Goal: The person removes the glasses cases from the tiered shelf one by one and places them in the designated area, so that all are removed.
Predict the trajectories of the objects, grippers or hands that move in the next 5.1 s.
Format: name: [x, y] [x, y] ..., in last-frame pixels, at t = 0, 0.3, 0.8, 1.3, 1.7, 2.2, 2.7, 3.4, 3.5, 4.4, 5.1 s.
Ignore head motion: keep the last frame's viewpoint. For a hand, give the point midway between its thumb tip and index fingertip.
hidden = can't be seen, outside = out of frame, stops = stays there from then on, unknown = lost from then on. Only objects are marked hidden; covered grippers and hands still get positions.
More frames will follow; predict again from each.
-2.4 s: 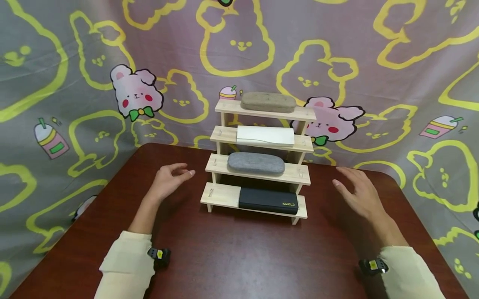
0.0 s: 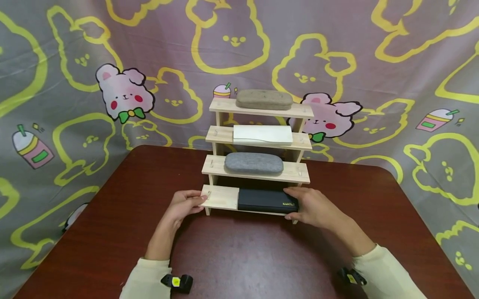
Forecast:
black rectangular glasses case: [267, 201] [267, 201] [267, 201] [270, 200] [273, 199] [277, 197] [283, 190] [292, 182] [295, 180] [316, 167] [334, 162]
right hand: [285, 205] [285, 204] [284, 205] [286, 205] [290, 204] [293, 202] [302, 196] [311, 187] [313, 186] [338, 177] [355, 174]

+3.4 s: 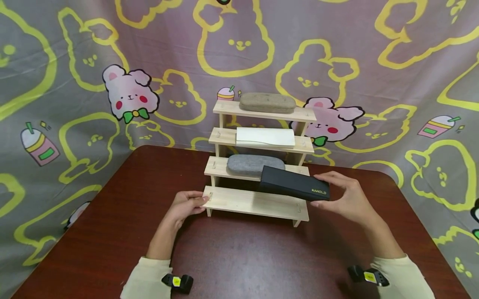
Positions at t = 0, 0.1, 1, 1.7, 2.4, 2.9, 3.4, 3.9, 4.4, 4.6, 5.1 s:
black rectangular glasses case: [294, 184] [297, 183] [319, 171] [337, 165] [348, 163] [357, 159] [361, 162] [358, 166] [352, 174] [350, 178] [346, 179]
right hand: [313, 190] [315, 189] [340, 181] [357, 178] [367, 175] [375, 172] [377, 173] [371, 177] [365, 183] [363, 186] [361, 187]

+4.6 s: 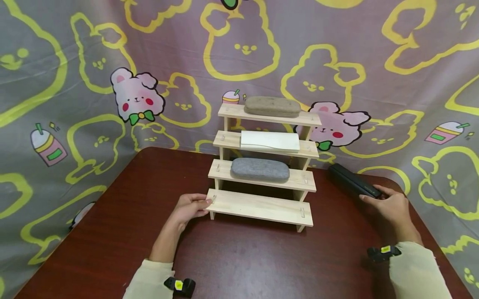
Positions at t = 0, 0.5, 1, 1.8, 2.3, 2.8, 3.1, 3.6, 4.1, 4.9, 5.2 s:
right hand: [369, 191] [366, 193] [366, 194] [371, 191] [373, 189] [377, 189] [378, 184] [376, 174] [359, 168] [312, 173] [300, 175]

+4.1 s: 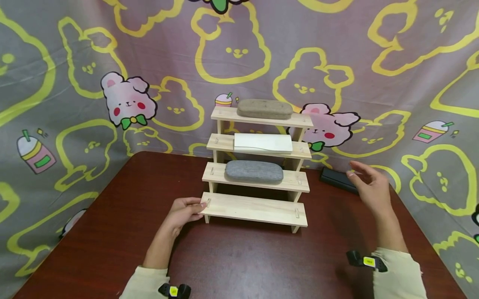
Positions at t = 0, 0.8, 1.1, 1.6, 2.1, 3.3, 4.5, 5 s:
gray oval glasses case: [254, 172] [254, 172] [254, 172] [254, 172] [254, 171] [254, 172] [259, 174] [263, 169]
right hand: [350, 168] [305, 174] [293, 176] [281, 173] [273, 173] [271, 175] [276, 177] [279, 174]

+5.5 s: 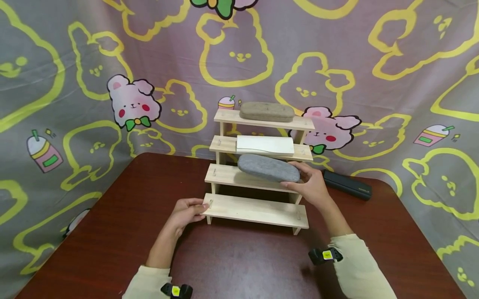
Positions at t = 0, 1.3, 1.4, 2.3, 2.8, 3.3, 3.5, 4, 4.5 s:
gray oval glasses case: [269, 169] [297, 158] [300, 158] [330, 156] [349, 157] [356, 165] [357, 169] [354, 178] [350, 189]
right hand: [285, 174] [315, 165] [317, 165] [347, 166] [364, 168] [373, 175] [375, 177] [371, 186] [367, 195]

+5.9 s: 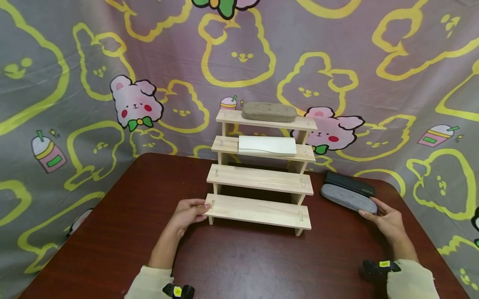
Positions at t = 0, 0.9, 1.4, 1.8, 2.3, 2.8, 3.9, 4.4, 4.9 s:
right hand: [366, 204] [367, 208] [367, 208] [367, 208] [367, 206] [370, 201] [354, 176] [337, 173] [318, 168]

